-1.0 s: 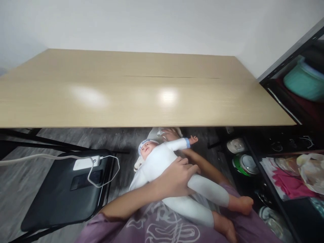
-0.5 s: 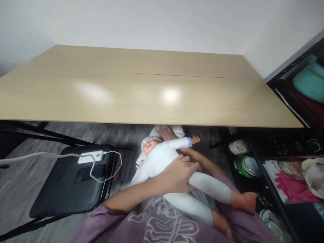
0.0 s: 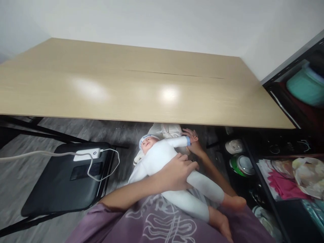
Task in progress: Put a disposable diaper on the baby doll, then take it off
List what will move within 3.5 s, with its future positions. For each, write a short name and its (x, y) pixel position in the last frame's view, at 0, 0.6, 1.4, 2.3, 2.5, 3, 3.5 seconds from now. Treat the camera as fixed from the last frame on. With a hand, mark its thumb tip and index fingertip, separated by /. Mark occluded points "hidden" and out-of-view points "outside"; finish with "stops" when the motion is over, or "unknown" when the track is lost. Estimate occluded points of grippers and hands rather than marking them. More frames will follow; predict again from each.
baby doll in white outfit: (170, 164) (166, 166) (183, 166) (175, 118) (174, 106) (170, 80) (169, 66)
left hand: (190, 184)/(196, 170) (191, 186)/(195, 170) (148, 164)/(138, 144) (150, 109)/(144, 104) (150, 100)/(143, 97) (151, 78)/(144, 76) (150, 69)/(144, 64)
right hand: (185, 137)/(184, 133) (172, 143)/(170, 140) (190, 133)/(192, 127) (201, 114)/(203, 112) (196, 104)/(199, 104) (186, 82)/(191, 81) (185, 71)/(190, 69)

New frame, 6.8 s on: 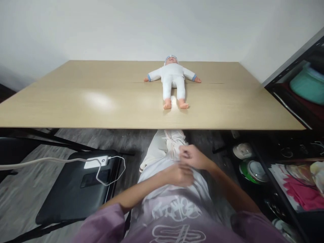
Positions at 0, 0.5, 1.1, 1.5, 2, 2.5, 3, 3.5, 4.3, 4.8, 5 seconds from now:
baby doll in white outfit: (173, 74) (173, 74) (173, 74) (173, 74) (173, 74) (173, 74) (171, 73) (170, 67) (171, 60) (169, 61) (170, 63)
white disposable diaper: (176, 142) (178, 145) (186, 143) (177, 136) (178, 140) (173, 125) (172, 123) (175, 126) (170, 105) (168, 93) (167, 94)
right hand: (184, 153)/(190, 156) (181, 143)/(184, 144) (191, 156)/(195, 152) (181, 139)/(184, 137) (171, 125)/(170, 114) (165, 125)/(165, 113) (165, 125)/(164, 112) (165, 119)/(163, 108) unknown

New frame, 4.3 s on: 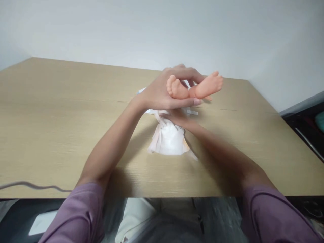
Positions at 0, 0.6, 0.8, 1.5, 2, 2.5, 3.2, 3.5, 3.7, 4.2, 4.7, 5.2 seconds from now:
baby doll in white outfit: (180, 91) (176, 92) (177, 95) (178, 98) (178, 98) (175, 102) (173, 99) stops
white disposable diaper: (172, 151) (168, 128) (167, 130) (169, 131) (172, 130) (172, 130) (172, 130) (172, 130) (172, 130) (172, 130) (173, 124) (175, 104)
left hand: (204, 106)/(206, 91) (199, 110)/(200, 96) (197, 115)/(199, 100) (195, 121)/(198, 108) (195, 125)/(197, 111) (186, 141)/(193, 128) (148, 139)/(160, 130) (146, 138)/(160, 131) (146, 136)/(159, 132) (160, 146)/(163, 130) (161, 126)/(161, 127) (168, 88)/(167, 92)

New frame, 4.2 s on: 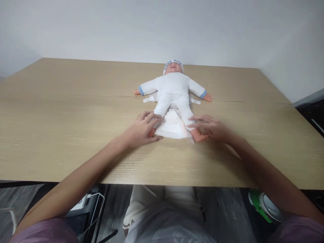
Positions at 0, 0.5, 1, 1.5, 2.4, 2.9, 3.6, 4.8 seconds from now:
white disposable diaper: (173, 123) (174, 116) (176, 97) (174, 99) (176, 115) (176, 114) (174, 111) (172, 114)
left hand: (162, 138)/(164, 123) (162, 119)/(162, 120) (168, 80)/(168, 85) (167, 83)/(166, 89) (193, 106)/(188, 101) (192, 111)/(189, 101) (176, 108)/(179, 92) (147, 104)/(142, 111)
right hand: (202, 129)/(190, 129) (185, 126)/(183, 122) (185, 84)/(185, 91) (181, 87)/(179, 91) (197, 113)/(203, 115) (200, 103)/(206, 111) (187, 115)/(182, 103) (162, 106)/(163, 102)

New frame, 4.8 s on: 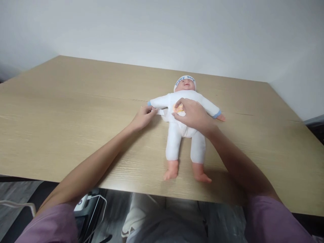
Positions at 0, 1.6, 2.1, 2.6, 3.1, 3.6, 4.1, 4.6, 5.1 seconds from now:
white disposable diaper: (185, 124) (186, 124) (186, 124) (189, 122) (189, 122) (192, 123) (187, 121) stops
left hand: (159, 110)/(153, 117) (158, 106)/(154, 114) (168, 102)/(163, 110) (184, 101)/(178, 110) (189, 105)/(180, 107) (189, 114)/(182, 109) (184, 137)/(174, 136) (182, 135)/(175, 137) (182, 134)/(180, 135)
right hand: (175, 114)/(176, 110) (174, 115)/(171, 118) (170, 112)/(174, 116) (189, 101)/(192, 107) (188, 103)/(190, 107) (202, 117)/(198, 121) (191, 138)/(192, 138) (189, 146)/(187, 136) (189, 148)/(187, 137)

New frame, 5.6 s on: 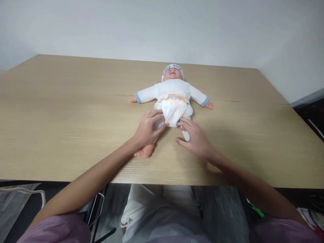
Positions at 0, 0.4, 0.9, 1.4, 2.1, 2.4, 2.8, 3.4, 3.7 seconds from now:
left hand: (168, 123)/(166, 125) (168, 122)/(164, 124) (167, 124)/(164, 119) (168, 124)/(166, 123) (168, 121)/(158, 113) (171, 122)/(166, 121) (171, 120)/(169, 119) (168, 116)/(166, 120) (168, 118)/(164, 118)
right hand: (177, 138)/(175, 127) (175, 138)/(175, 127) (179, 131)/(177, 124) (175, 135)/(174, 126) (180, 125)/(189, 120) (178, 126)/(182, 127) (179, 123)/(182, 125) (179, 123)/(179, 124) (181, 126)/(181, 123)

